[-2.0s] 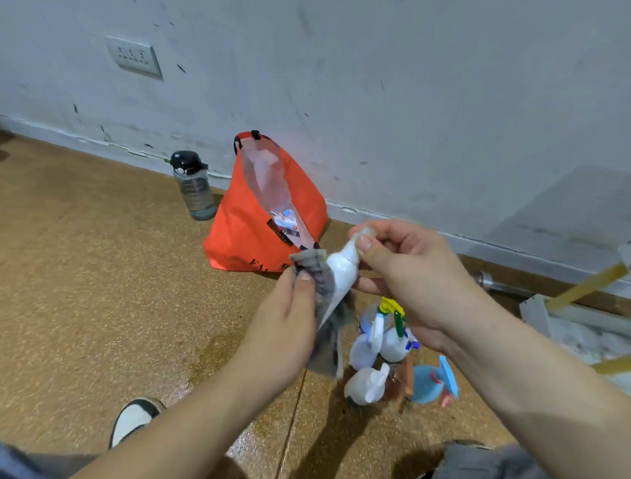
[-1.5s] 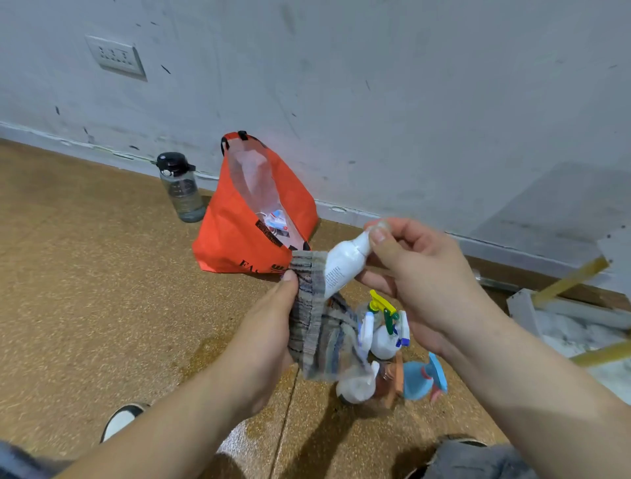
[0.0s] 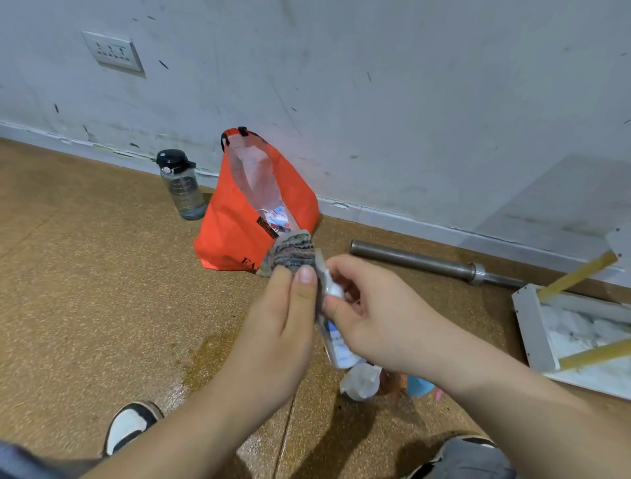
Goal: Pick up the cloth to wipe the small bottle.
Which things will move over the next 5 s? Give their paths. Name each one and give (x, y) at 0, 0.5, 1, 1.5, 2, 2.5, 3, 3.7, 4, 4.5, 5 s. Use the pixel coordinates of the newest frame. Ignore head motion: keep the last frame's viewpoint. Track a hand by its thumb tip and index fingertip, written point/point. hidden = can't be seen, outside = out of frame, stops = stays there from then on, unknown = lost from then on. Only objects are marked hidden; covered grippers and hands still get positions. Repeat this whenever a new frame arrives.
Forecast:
gray striped cloth: (291, 252) (290, 242) (326, 243) (300, 272) (333, 278) (301, 296) (298, 350) (335, 262) (347, 346) (307, 374) (318, 266)
small white spray bottle: (338, 331) (339, 326) (331, 280) (328, 290) (333, 283) (337, 275) (321, 278) (323, 305) (323, 317) (311, 314) (316, 304)
left hand: (311, 265)/(320, 296) (301, 253)/(282, 277) (303, 244)/(315, 252) (276, 243)/(295, 250) (315, 258)/(323, 237) (299, 269)/(327, 273) (307, 281)/(331, 304) (335, 288)/(326, 237) (330, 275)/(355, 289) (328, 287)/(342, 290) (331, 284)/(329, 257)
right hand: (323, 299)/(322, 296) (318, 299)/(329, 296) (327, 287)/(306, 270) (322, 297)/(309, 286) (315, 292)/(296, 277) (341, 240)/(342, 236) (353, 231)/(335, 229) (342, 260)/(344, 276) (341, 246)/(331, 259) (339, 264)/(327, 259) (331, 248)/(341, 263)

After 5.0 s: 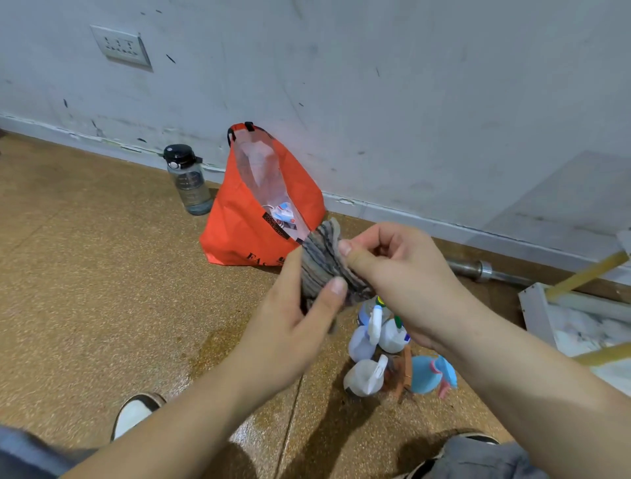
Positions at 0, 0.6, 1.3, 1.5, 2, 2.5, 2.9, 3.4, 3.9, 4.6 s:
gray striped cloth: (325, 262) (306, 352) (338, 363) (328, 354) (309, 246) (307, 364) (310, 388) (326, 436) (296, 429) (262, 443)
small white spray bottle: (323, 300) (328, 290) (329, 311) (328, 298) (320, 320) (331, 320) (385, 371) (384, 437) (394, 422) (386, 421)
left hand: (338, 280)/(336, 253) (323, 287)/(340, 293) (318, 269)/(346, 289) (315, 266)/(343, 282) (304, 258)/(323, 245) (306, 306)/(320, 319) (319, 329)/(308, 359) (342, 391)/(328, 406) (312, 388)/(298, 396) (279, 407)/(267, 384)
right hand: (338, 243)/(348, 259) (352, 244)/(341, 253) (345, 250)/(333, 264) (351, 268)/(338, 267) (326, 275)/(332, 280) (338, 286)/(348, 296) (402, 352)/(404, 362) (400, 424)/(401, 436) (406, 426)/(403, 427) (310, 414)/(319, 421)

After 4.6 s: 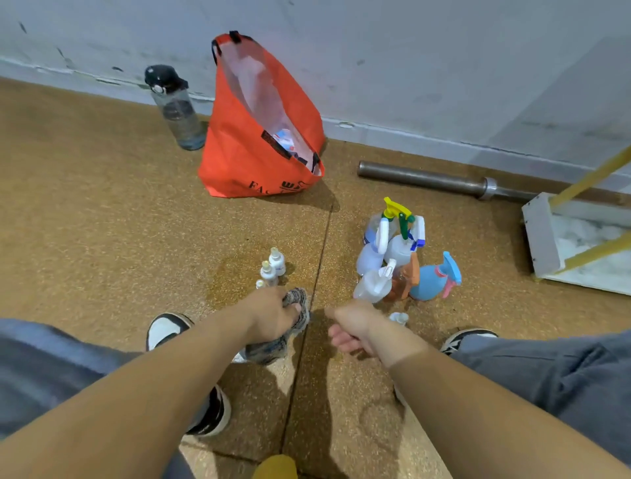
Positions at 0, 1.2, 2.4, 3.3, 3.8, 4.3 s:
gray striped cloth: (284, 333) hidden (267, 171) (280, 147) (307, 152) (334, 151)
small clear spray bottle with purple label: (261, 285) (268, 291) (354, 209) (352, 197) (352, 189) (364, 183)
left hand: (298, 302)/(283, 288) (262, 280)/(251, 289) (257, 112)/(262, 116) (250, 52)/(260, 117) (295, 94)/(295, 137) (323, 114)/(328, 127)
right hand: (325, 311)/(333, 319) (299, 295)/(302, 297) (341, 217)/(351, 207) (339, 189)/(342, 191) (341, 195)/(347, 193) (356, 182)/(379, 187)

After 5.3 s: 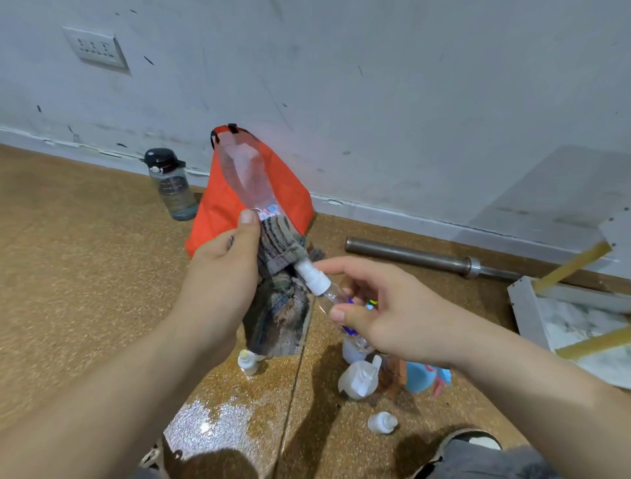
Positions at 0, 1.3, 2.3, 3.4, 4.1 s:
gray striped cloth: (279, 291) (301, 262) (308, 289) (316, 327) (288, 379)
small clear spray bottle with purple label: (337, 306) (327, 300) (327, 290) (334, 282) (312, 285)
left hand: (251, 207)/(272, 249) (293, 238)/(301, 254) (316, 282)/(320, 258) (308, 278)/(329, 280) (297, 288)/(294, 305)
right hand: (332, 309)/(308, 276) (324, 311)/(302, 280) (324, 304)/(312, 265) (330, 277)/(334, 247) (339, 262)/(327, 256)

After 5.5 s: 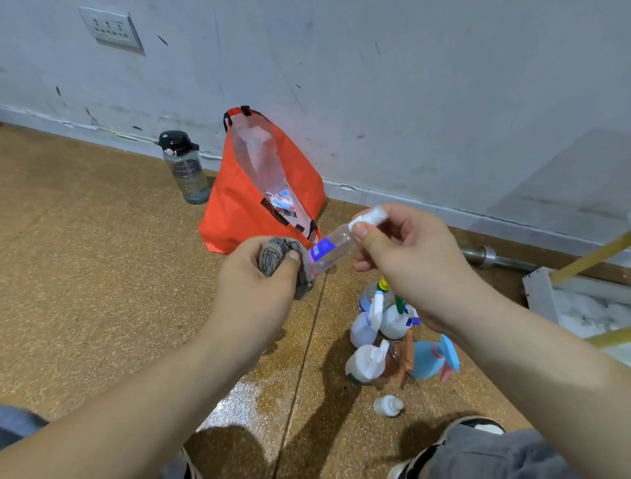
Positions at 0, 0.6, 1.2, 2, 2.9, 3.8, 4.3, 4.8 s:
gray striped cloth: (282, 259) (307, 245) (307, 335) (295, 253) (300, 267) (315, 263) (304, 266) (317, 278)
small clear spray bottle with purple label: (335, 246) (324, 305) (337, 258) (339, 269) (342, 298) (356, 327) (374, 313) (380, 338)
left hand: (291, 251)/(296, 250) (329, 247)/(337, 250) (311, 274)/(328, 286) (309, 245)/(317, 242) (292, 219)/(320, 239) (335, 258)/(330, 268) (318, 264)/(314, 252) (336, 279)/(334, 249)
right hand: (358, 227)/(353, 236) (325, 267)/(333, 284) (346, 233)/(347, 233) (344, 244)/(344, 254) (333, 263)/(327, 273) (338, 295)/(339, 299) (351, 284)/(357, 298) (337, 293)/(358, 302)

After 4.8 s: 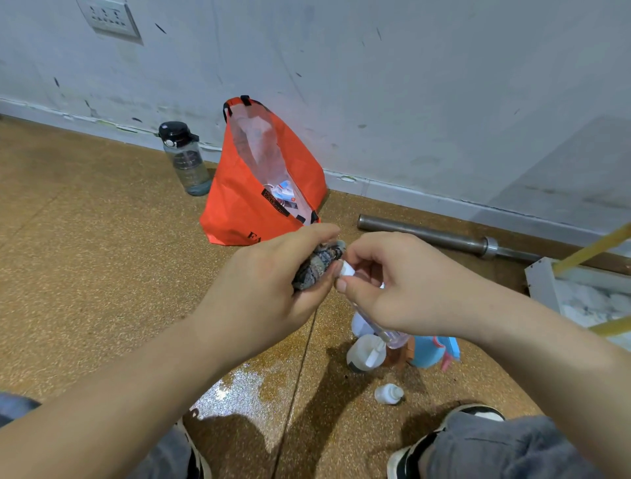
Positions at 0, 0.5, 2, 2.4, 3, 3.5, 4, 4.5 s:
gray striped cloth: (317, 265) (304, 246) (300, 347) (325, 250) (270, 353) (222, 412) hidden hidden
small clear spray bottle with purple label: (380, 324) (371, 316) (331, 260) (353, 232) (320, 339) (335, 394) (342, 387) hidden
left hand: (336, 265)/(334, 236) (320, 260)/(338, 241) (310, 252)/(320, 273) (335, 254)/(337, 239) (289, 295)/(286, 304) (247, 373)/(259, 366) (247, 353)/(248, 362) (257, 323)/(249, 312)
right hand: (338, 280)/(359, 288) (347, 278)/(362, 293) (359, 224)/(341, 231) (340, 236)/(344, 256) (319, 314)/(329, 327) (335, 399)/(329, 388) (343, 388)/(345, 366) (285, 349)/(283, 348)

